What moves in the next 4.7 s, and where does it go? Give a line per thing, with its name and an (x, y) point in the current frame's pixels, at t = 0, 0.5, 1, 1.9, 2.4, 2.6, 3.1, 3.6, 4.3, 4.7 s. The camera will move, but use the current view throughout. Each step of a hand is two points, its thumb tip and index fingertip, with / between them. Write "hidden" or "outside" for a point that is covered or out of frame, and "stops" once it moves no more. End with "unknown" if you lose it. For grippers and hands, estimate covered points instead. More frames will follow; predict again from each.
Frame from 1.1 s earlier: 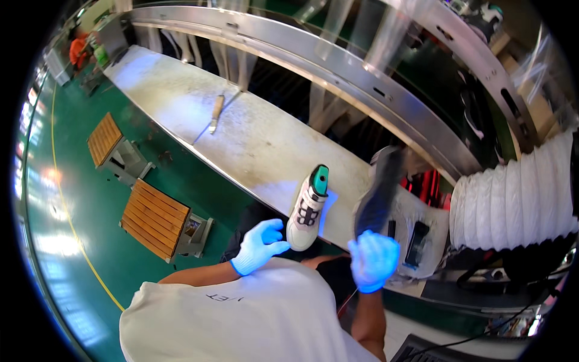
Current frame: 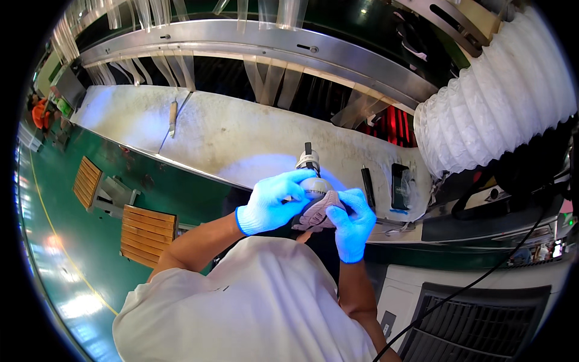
white sneaker upper on a green last: (310, 176) (311, 189) (309, 193) (297, 188) (296, 184) (293, 180) (286, 180) (286, 173) (284, 170) (276, 167)
black and pink shoe sole: (318, 214) (314, 224) (313, 227) (292, 223) (287, 212) (283, 208) (285, 208) (282, 195) (282, 191) (271, 184)
left hand: (306, 201)/(305, 189) (314, 234)/(301, 221) (312, 233)/(296, 223) (288, 226)/(296, 201) (284, 211)/(288, 190) (287, 213)/(284, 188) (277, 202)/(276, 181) (282, 201)/(278, 171) (276, 190)/(276, 165) (270, 179)/(269, 153)
right hand: (326, 209)/(333, 195) (313, 229)/(330, 217) (312, 225)/(328, 224) (275, 222)/(309, 195) (269, 207)/(301, 191) (260, 206)/(291, 186) (266, 215)/(297, 192) (265, 202)/(298, 176) (268, 201)/(299, 177) (261, 194)/(289, 168)

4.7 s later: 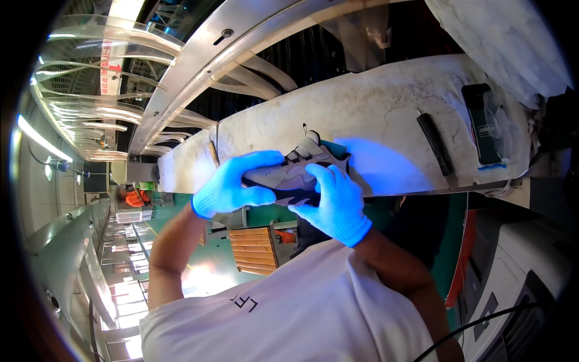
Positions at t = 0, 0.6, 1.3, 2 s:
white sneaker upper on a green last: (300, 168) (307, 167) (311, 160) (317, 152)
black and pink shoe sole: (293, 196) (296, 195) (300, 189) (296, 180)
left hand: (277, 201)/(279, 163) (285, 212)/(291, 162) (287, 205)/(292, 166) (317, 183)/(309, 158)
right hand: (295, 206)/(309, 168) (299, 204)/(316, 162) (304, 198)/(321, 159) (304, 188)/(318, 154)

